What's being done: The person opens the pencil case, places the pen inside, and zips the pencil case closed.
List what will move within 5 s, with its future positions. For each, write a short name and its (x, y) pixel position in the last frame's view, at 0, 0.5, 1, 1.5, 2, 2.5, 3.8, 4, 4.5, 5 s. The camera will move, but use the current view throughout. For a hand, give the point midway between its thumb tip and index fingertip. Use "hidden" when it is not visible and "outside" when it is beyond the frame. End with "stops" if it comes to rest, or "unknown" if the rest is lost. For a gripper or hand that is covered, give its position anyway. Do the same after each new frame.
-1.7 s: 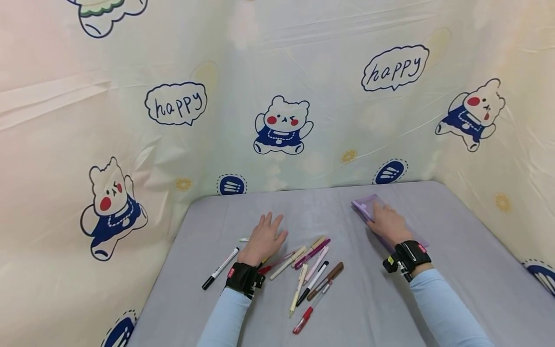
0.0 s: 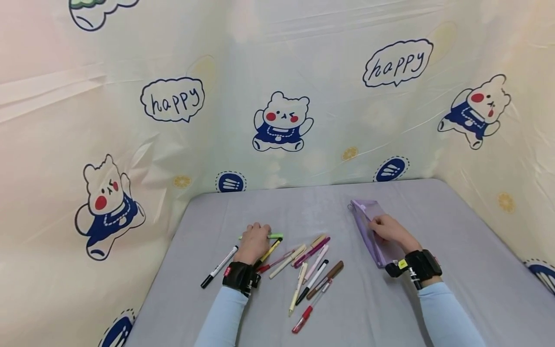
white pen with green cap: (262, 236) (265, 236) (273, 228) (288, 226) (301, 229) (327, 228) (363, 234) (364, 232) hidden hidden
left hand: (261, 236) (259, 239) (264, 230) (280, 227) (294, 225) (316, 222) (353, 227) (352, 226) (349, 226) (342, 220)

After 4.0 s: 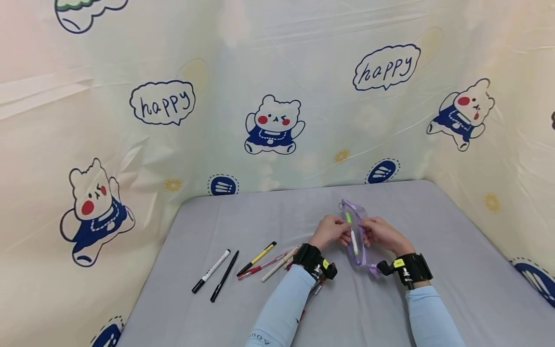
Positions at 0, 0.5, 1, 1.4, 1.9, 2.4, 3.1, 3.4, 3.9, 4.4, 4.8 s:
white marker with black cap: (211, 271) (211, 271) (211, 271) (211, 271) (211, 271) (211, 271) (211, 271) (211, 271) (211, 271) (217, 261) (216, 260)
left hand: (344, 228) (341, 228) (334, 222) (320, 220) (295, 219) (262, 224) (233, 234) (217, 244) (211, 261) (208, 264) (207, 265)

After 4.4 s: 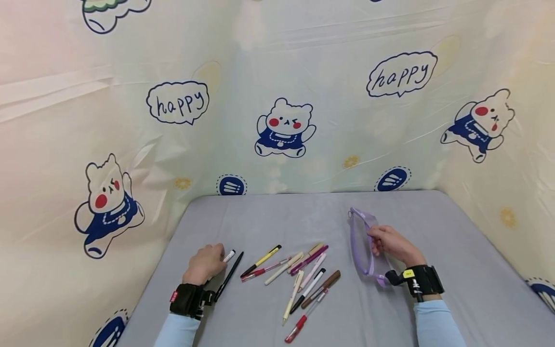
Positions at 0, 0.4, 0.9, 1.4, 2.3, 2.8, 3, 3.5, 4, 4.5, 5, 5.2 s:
white marker with black cap: (225, 260) (223, 259) (246, 249) (284, 240) (337, 242) (352, 242) (356, 244) hidden hidden hidden hidden hidden
left hand: (214, 263) (213, 264) (244, 243) (282, 231) (331, 233) (345, 236) (348, 237) (351, 239) (347, 236) (327, 227) (275, 232) (247, 248)

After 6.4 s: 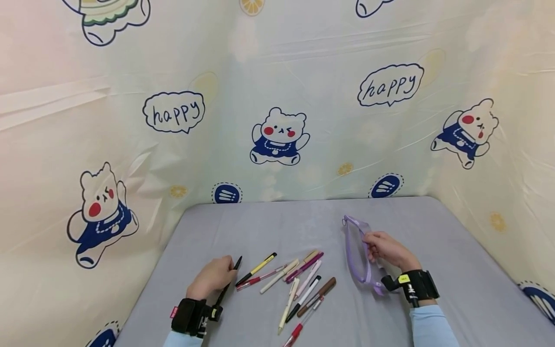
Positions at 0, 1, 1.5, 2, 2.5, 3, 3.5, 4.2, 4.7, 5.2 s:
slim black pen: (228, 281) (296, 248) (319, 248) (345, 250) (354, 250) hidden hidden hidden hidden hidden
yellow and black pen: (257, 269) (257, 269) (257, 269) (257, 269) (257, 269) (257, 269) (257, 269) (257, 269) (262, 263) (267, 259)
left hand: (226, 274) (290, 238) (312, 240) (338, 242) (345, 240) (346, 241) (341, 238) (308, 241) (272, 246) (259, 262)

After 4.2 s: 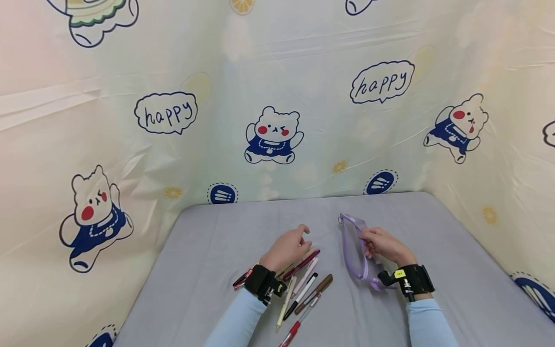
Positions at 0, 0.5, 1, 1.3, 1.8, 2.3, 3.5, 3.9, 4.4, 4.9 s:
yellow and black pen: (243, 278) (253, 267) (262, 257) (262, 259) (262, 256) (279, 250) (332, 246) (342, 244) hidden hidden
left hand: (304, 239) (268, 245) (255, 262) (253, 266) (255, 261) (274, 248) (329, 241) (338, 241) stops

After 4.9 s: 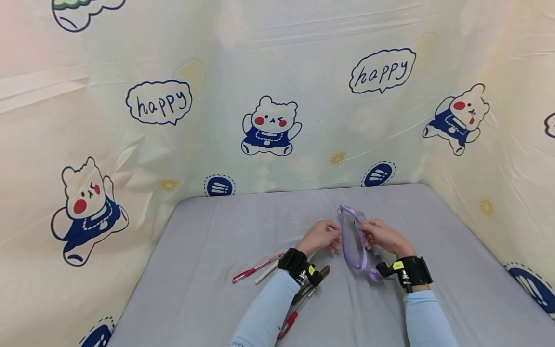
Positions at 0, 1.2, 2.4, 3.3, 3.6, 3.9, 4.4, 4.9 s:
clear pen with red cap: (257, 268) hidden (271, 258) (313, 238) (324, 239) (335, 236) (345, 239) (353, 237)
left hand: (334, 233) (270, 254) (267, 254) (305, 229) (316, 228) (328, 227) (339, 231) (340, 229)

